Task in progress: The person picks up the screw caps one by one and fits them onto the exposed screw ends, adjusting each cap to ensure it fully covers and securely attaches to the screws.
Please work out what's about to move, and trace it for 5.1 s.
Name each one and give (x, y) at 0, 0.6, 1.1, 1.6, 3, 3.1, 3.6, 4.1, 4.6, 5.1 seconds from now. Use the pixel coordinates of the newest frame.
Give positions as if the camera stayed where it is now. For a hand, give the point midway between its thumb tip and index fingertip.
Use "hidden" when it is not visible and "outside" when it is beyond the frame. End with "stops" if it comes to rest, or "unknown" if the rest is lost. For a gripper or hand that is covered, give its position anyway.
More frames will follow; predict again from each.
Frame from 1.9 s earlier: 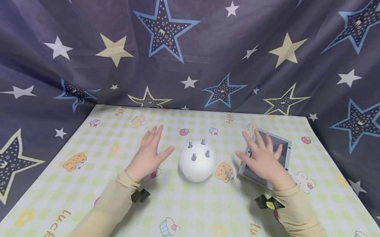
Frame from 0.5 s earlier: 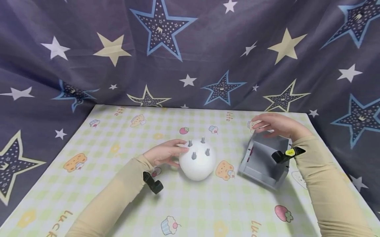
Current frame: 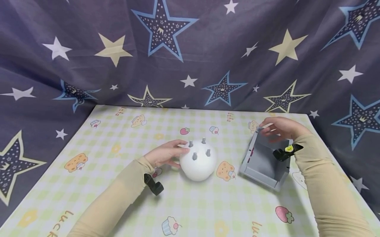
right hand: (254, 125) (252, 136) (250, 141) (248, 146) (247, 149) stops

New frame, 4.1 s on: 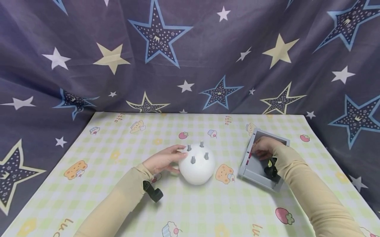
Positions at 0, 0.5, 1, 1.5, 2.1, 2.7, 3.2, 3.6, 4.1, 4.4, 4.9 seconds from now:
small red screw cap: (251, 153) (251, 152) (254, 153) (258, 150) (260, 144) (254, 137) (247, 131) (245, 131) (245, 131) (242, 132) (236, 131)
right hand: (245, 151) (245, 151) (247, 151) (251, 148) (253, 144) (249, 135) (241, 129) (238, 129) (238, 130) (237, 131) (231, 130)

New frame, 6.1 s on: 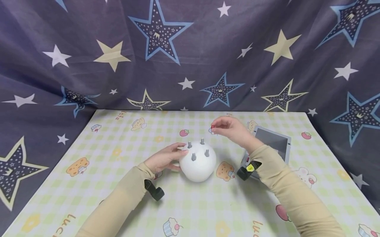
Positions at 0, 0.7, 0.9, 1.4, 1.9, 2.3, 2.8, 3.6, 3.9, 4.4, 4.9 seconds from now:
small red screw cap: (213, 127) (203, 132) (202, 133) (202, 136) (202, 136) (203, 137) stops
right hand: (207, 128) (198, 134) (198, 135) (198, 137) (198, 138) (198, 138) (198, 140) (197, 142) (197, 142) (200, 137) (206, 132)

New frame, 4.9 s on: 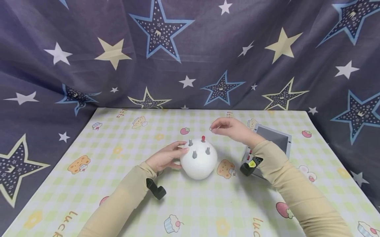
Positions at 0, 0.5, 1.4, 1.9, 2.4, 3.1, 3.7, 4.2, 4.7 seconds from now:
right hand: (207, 130) (219, 129) (244, 126) (251, 129) (251, 134) (248, 142) (247, 147) (246, 150) (245, 151)

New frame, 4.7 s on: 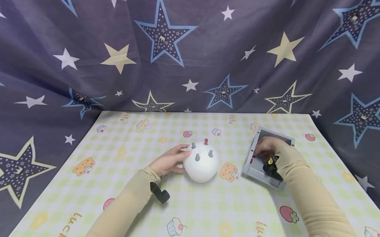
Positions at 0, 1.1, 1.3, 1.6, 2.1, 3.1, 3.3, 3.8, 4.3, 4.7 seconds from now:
small red screw cap: (254, 155) hidden hidden hidden hidden (256, 151) (258, 150) (260, 147) (260, 144) (258, 142)
right hand: (248, 153) (248, 154) (248, 153) (248, 152) (248, 151) (250, 148) (251, 148) (252, 146) (251, 142) (251, 139)

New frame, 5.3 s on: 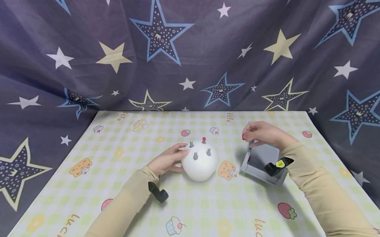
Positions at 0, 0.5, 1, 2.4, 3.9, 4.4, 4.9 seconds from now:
small red screw cap: (244, 138) (230, 139) (217, 141) (210, 147) (209, 150) stops
right hand: (238, 137) (225, 138) (213, 140) (205, 147) stops

